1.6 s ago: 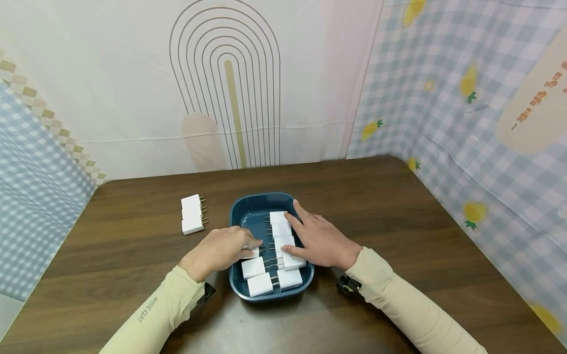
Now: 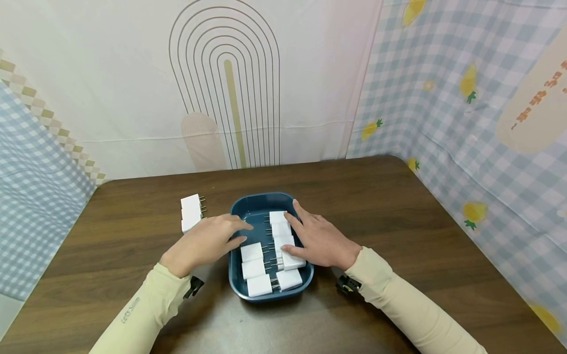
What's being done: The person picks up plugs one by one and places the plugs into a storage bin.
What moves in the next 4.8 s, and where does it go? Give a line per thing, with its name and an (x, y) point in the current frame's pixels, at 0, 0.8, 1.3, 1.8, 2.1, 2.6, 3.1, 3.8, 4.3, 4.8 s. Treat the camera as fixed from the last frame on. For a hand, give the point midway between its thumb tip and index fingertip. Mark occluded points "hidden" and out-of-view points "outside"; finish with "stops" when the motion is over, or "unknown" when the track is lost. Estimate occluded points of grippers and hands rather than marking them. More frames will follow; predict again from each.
white charger plug: (189, 224) (189, 224) (189, 224) (198, 225) (198, 225) (197, 225) (197, 224) (196, 226) (196, 227) (204, 223)
left hand: (251, 234) (222, 221) (211, 223) (209, 226) (208, 226) (204, 227) (201, 227) (199, 227) (199, 229) (205, 224)

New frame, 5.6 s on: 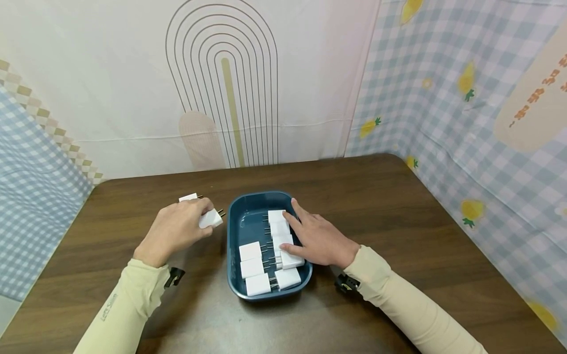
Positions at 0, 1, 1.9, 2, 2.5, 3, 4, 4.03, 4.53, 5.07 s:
white charger plug: (210, 219) (223, 220) (242, 224) (244, 225) (246, 229) (247, 232) (248, 237) stops
left hand: (212, 221) (228, 219) (248, 224) (249, 224) (252, 229) (252, 233) stops

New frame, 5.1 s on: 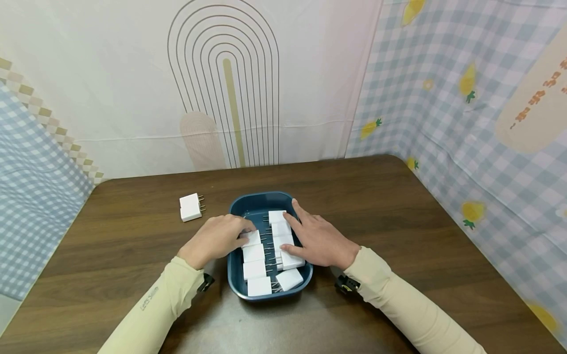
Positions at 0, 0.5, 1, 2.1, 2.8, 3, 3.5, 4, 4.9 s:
left hand: (255, 236) (249, 225) (235, 208) (205, 206) (201, 213) (200, 213) (198, 216) (199, 218) (205, 214)

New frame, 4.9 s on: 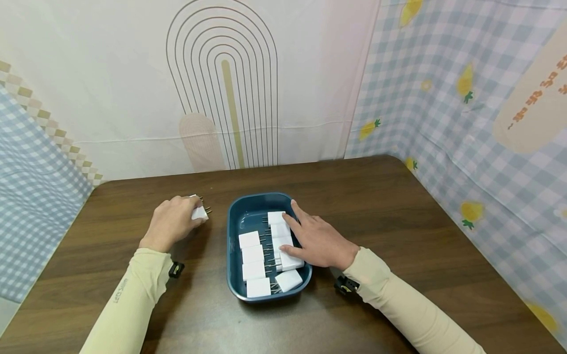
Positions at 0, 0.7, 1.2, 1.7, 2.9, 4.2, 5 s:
white charger plug: (198, 213) (210, 209) (218, 207) (228, 210) (247, 215) (247, 221) (248, 224)
left hand: (204, 215) (217, 209) (225, 208) (236, 209) (254, 214) (254, 220) (255, 225)

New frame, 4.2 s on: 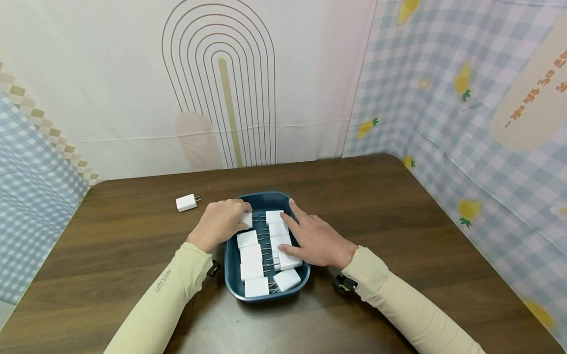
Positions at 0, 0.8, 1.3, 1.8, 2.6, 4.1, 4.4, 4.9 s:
left hand: (252, 219) (253, 225) (252, 224) (250, 218) (229, 197) (197, 202) (195, 204) (192, 205)

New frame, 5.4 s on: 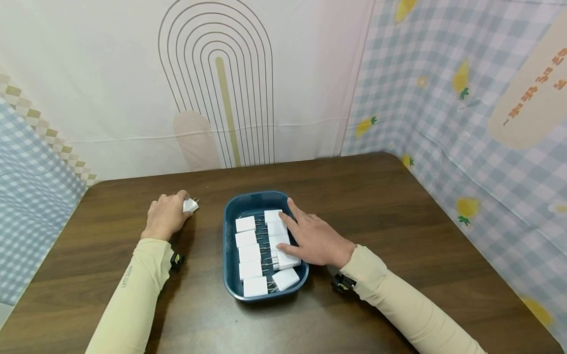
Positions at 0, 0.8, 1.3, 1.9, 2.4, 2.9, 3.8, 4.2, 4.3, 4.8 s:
white charger plug: (190, 206) (193, 203) (200, 200) (206, 199) (214, 201) (224, 207) (241, 224) (244, 232) (245, 234) (246, 239)
left hand: (192, 206) (197, 201) (203, 199) (209, 200) (219, 201) (230, 206) (248, 224) (251, 233) (251, 234) (252, 241)

